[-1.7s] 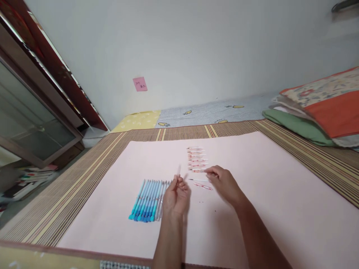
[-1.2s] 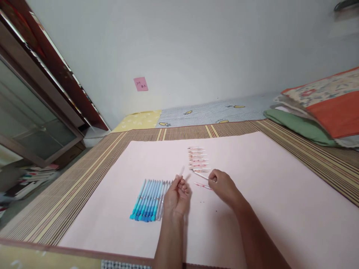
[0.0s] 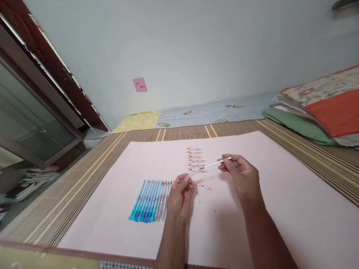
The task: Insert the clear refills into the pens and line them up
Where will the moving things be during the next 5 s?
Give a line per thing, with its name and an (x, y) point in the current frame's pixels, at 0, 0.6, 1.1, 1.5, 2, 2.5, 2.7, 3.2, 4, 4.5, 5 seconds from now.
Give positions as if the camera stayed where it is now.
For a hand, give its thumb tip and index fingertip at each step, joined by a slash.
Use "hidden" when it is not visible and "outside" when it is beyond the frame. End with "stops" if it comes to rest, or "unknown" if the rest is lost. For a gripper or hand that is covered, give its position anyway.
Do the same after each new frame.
translucent pink pen front barrel: (192, 175) (193, 175) (193, 176) (194, 176) (195, 177) (205, 183) (202, 186) (202, 193) (180, 182) (194, 183) (201, 184)
clear pen refill: (215, 164) (211, 166) (208, 168) (204, 170) (202, 172) (206, 177) (203, 180) (201, 183) (180, 173) (195, 176) (204, 177)
pink patterned pen rear barrel: (204, 187) (204, 187) (204, 187) (204, 187) (204, 187) hidden hidden hidden (202, 182) (211, 167) (211, 164)
left hand: (189, 178)/(187, 177) (190, 177)/(187, 175) (193, 178)/(189, 175) (196, 179)/(191, 176) (199, 180)/(194, 178) (208, 187)/(206, 187) (205, 187)/(207, 186) (203, 183)/(207, 185) (184, 177)/(187, 179) (198, 183)/(202, 184) (205, 187)/(208, 188)
right hand: (223, 158)/(223, 156) (220, 160)/(217, 158) (217, 161)/(214, 159) (213, 163)/(210, 161) (209, 163)/(206, 167) (207, 165)/(203, 169) (203, 168)/(201, 174) (198, 172)/(197, 178) (201, 181)/(202, 182) (206, 168)/(205, 170) (206, 167)/(204, 166)

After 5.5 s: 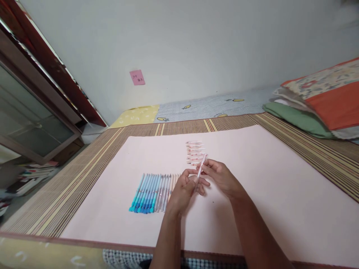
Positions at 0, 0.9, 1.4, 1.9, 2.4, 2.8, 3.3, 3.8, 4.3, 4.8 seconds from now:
translucent pink pen front barrel: (197, 182) (196, 174) (195, 175) (193, 175) (196, 174) (201, 175) (199, 173) (196, 172) stops
pink patterned pen rear barrel: (203, 161) (199, 160) (199, 160) (198, 160) (199, 161) (208, 156) (205, 155) (207, 156) (209, 156) (210, 157)
left hand: (200, 176)/(200, 175) (201, 173)/(196, 172) (200, 174)/(194, 174) (197, 174)/(188, 167) (203, 176)/(191, 163) (199, 171)/(203, 176) (200, 173)/(202, 179) (198, 173)/(195, 174) stops
right hand: (200, 165)/(199, 169) (193, 165)/(199, 169) (194, 171)/(195, 173) (190, 168)/(197, 173) (193, 171)/(198, 175) (200, 164)/(205, 171) (202, 164)/(198, 166) (199, 160)/(199, 165) (200, 159)/(201, 165) (202, 160)/(199, 163)

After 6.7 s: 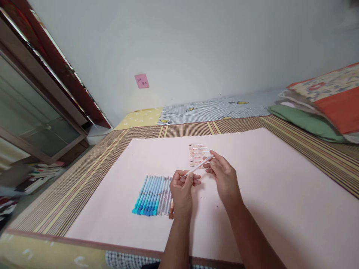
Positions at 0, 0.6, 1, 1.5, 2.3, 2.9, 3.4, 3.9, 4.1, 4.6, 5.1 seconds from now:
translucent pink pen front barrel: (190, 172) (193, 172) (192, 172) (191, 172) (189, 176) (193, 190) (190, 191) (189, 191) (190, 191) stops
pink patterned pen rear barrel: (206, 161) (209, 161) (207, 161) (207, 164) (201, 180) (198, 211) (193, 213) (191, 213) (193, 213) (199, 212) (199, 211)
left hand: (193, 171)/(191, 175) (193, 171)/(192, 176) (193, 171)/(192, 177) (192, 171)/(190, 176) (188, 172)/(183, 178) (162, 169)/(162, 170) (166, 169)/(166, 170) (168, 169)/(168, 171) stops
right hand: (211, 159)/(209, 152) (217, 157)/(215, 151) (213, 159)/(211, 153) (215, 159)/(213, 152) (197, 178)/(196, 180) (192, 197)/(190, 182) (189, 196)/(191, 188) (188, 197)/(190, 191) (193, 197)/(191, 190) (196, 196)/(192, 188) (194, 196)/(192, 187)

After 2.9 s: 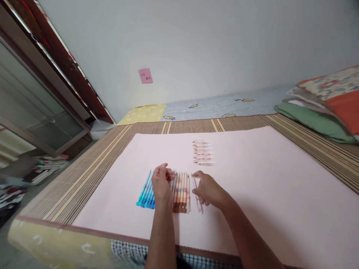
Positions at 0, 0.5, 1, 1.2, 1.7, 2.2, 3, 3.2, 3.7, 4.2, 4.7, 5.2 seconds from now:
pink patterned pen rear barrel: (201, 205) (195, 208) (194, 207) (195, 208) (201, 207) (201, 206) (195, 207) (191, 206) stops
left hand: (166, 164)/(166, 165) (170, 164)/(170, 165) (172, 164)/(171, 166) (172, 164)/(172, 166) (172, 164)/(171, 166) (173, 164)/(172, 166) (174, 164)/(173, 166) (174, 164)/(174, 166) (175, 164)/(174, 166) (175, 164)/(174, 166) stops
right hand: (194, 192)/(193, 178) (191, 191)/(194, 184) (191, 192)/(193, 186) (195, 192)/(194, 185) (198, 191)/(195, 183) (197, 191)/(195, 183) (198, 196)/(196, 190) (197, 193)/(194, 188) (194, 203)/(193, 195) (198, 201)/(194, 196) (197, 194)/(193, 190) (210, 178)/(209, 180)

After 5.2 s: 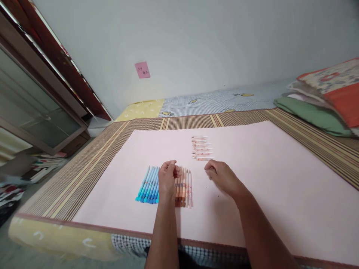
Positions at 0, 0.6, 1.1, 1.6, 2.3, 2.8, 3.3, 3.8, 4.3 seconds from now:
translucent pink pen front barrel: hidden hidden hidden hidden (200, 165) (203, 163) (201, 167) (199, 163) (192, 159)
clear pen refill: (203, 160) (203, 160) (203, 160) (203, 160) (199, 162) (200, 163) (201, 168) stops
pink patterned pen rear barrel: (204, 159) (204, 159) (204, 159) (201, 159) (200, 165) (205, 172) stops
left hand: (176, 161)/(175, 162) (175, 161)/(174, 162) (174, 160)/(173, 161) (174, 159)/(173, 160) (175, 159)/(174, 160) (177, 158)/(176, 161) (188, 161)/(187, 164) (187, 160)/(186, 163) (190, 161)/(190, 164)
right hand: (209, 172)/(208, 175) (211, 173)/(208, 173) (207, 163)/(202, 156) (205, 159)/(202, 159) (208, 163)/(206, 164) (209, 164)/(206, 164) (210, 159)/(205, 159) (200, 164)/(198, 165) (198, 160)/(196, 157)

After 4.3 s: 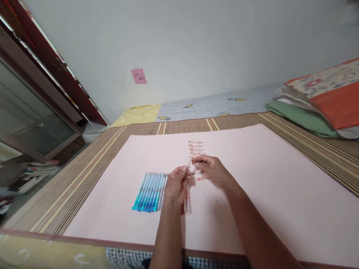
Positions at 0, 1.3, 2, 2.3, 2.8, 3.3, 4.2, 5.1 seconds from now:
translucent pink pen front barrel: (189, 164) (178, 166) (189, 165) (191, 165) (192, 168) (200, 175) (201, 183) (189, 180)
clear pen refill: (198, 173) (203, 172) (212, 154) (212, 153) (209, 155) (206, 165) (203, 170) (189, 168)
left hand: (188, 166)/(187, 169) (177, 165)/(178, 167) (187, 168)/(185, 167) (189, 168)/(187, 167) (192, 169)/(190, 168) (202, 176)/(204, 177) (204, 177)/(206, 178) (192, 168)/(196, 171)
right hand: (195, 165)/(193, 162) (213, 173)/(212, 174) (218, 148)/(218, 150) (216, 148)/(216, 151) (215, 149)/(213, 154) (208, 154)/(205, 161) (202, 157)/(200, 165) (195, 162)/(191, 160)

